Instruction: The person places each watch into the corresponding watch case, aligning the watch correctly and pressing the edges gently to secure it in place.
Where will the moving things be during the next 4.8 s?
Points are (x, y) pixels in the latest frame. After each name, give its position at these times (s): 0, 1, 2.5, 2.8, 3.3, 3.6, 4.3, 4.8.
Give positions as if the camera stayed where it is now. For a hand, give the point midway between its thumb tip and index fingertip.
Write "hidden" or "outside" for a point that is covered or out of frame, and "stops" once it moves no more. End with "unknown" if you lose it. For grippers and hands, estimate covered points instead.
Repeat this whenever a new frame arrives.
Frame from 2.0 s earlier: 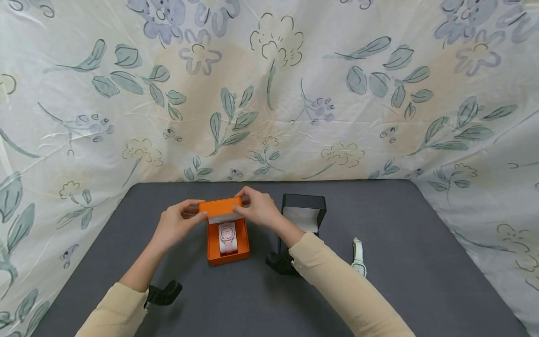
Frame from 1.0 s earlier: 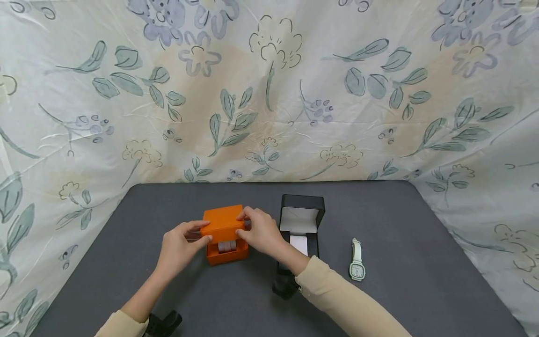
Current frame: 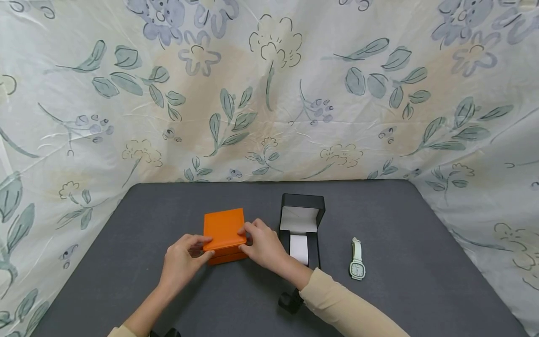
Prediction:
left hand: (214, 248) (213, 250) (234, 233) (248, 233) (272, 240) (281, 243) (295, 249) (298, 249)
right hand: (239, 242) (240, 243) (275, 225) (288, 223) (310, 224) (325, 227) (353, 231) (362, 238)

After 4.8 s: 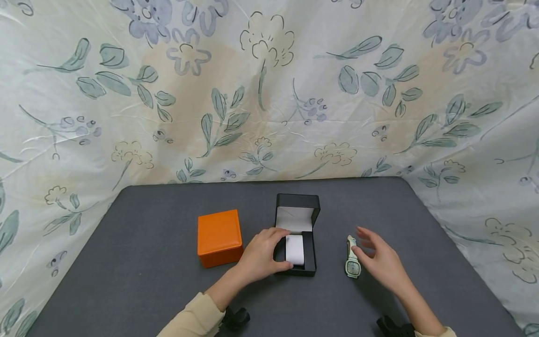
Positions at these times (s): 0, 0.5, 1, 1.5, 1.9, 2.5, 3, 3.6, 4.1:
right hand: (357, 237) (362, 248) (359, 260) (358, 264) (358, 267) (358, 268) (357, 267) (358, 264) (359, 259)

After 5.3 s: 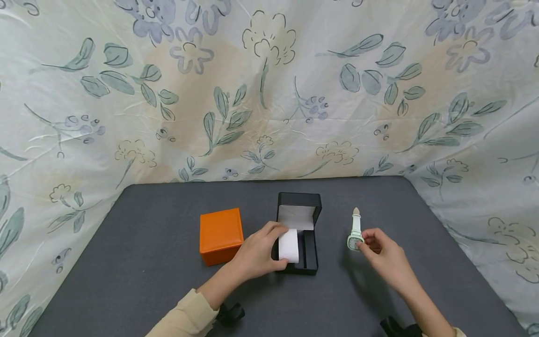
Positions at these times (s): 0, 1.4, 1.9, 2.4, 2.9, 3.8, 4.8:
mint green watch: (355, 241) (317, 222) (296, 227) (281, 229) (276, 230) (269, 239) (266, 242)
white watch cushion: (288, 245) (263, 242) (254, 242) (250, 243) (250, 245) (257, 248) (255, 249)
left hand: (290, 246) (265, 243) (255, 244) (250, 246) (251, 247) (259, 250) (257, 250)
right hand: (360, 241) (324, 225) (301, 229) (287, 230) (281, 230) (273, 237) (271, 245)

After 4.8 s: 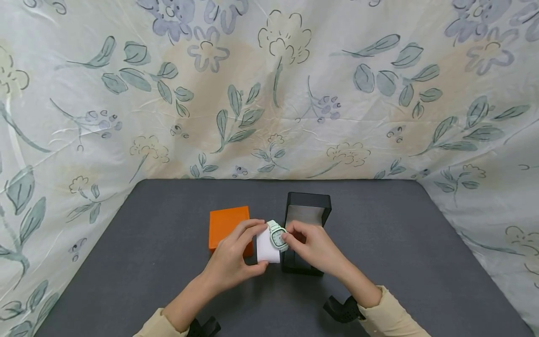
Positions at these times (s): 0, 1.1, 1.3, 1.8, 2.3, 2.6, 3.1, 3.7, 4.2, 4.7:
mint green watch: (279, 238) (276, 231) (275, 231) (276, 232) (277, 231) (277, 229) stops
white watch cushion: (268, 244) (266, 236) (266, 237) (267, 236) (267, 235) stops
left hand: (269, 245) (266, 237) (266, 237) (266, 236) (267, 235) (267, 234) (266, 232) (267, 231) stops

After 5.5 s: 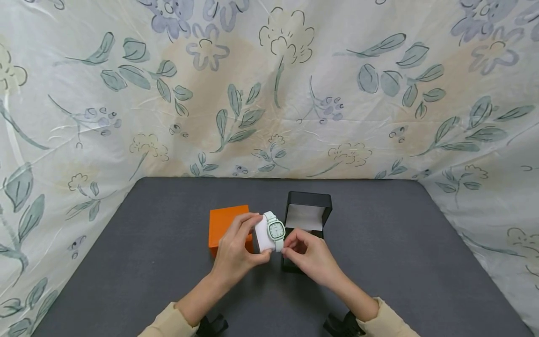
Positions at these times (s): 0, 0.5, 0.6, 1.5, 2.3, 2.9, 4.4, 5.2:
mint green watch: (276, 229) (276, 230) (276, 230) (284, 242) (287, 241) (287, 243) stops
white watch cushion: (266, 235) (265, 235) (266, 235) (274, 244) (276, 243) (277, 244) (280, 246) (282, 247)
left hand: (266, 234) (267, 234) (267, 235) (275, 244) (275, 245) (277, 247) (279, 249) (279, 251)

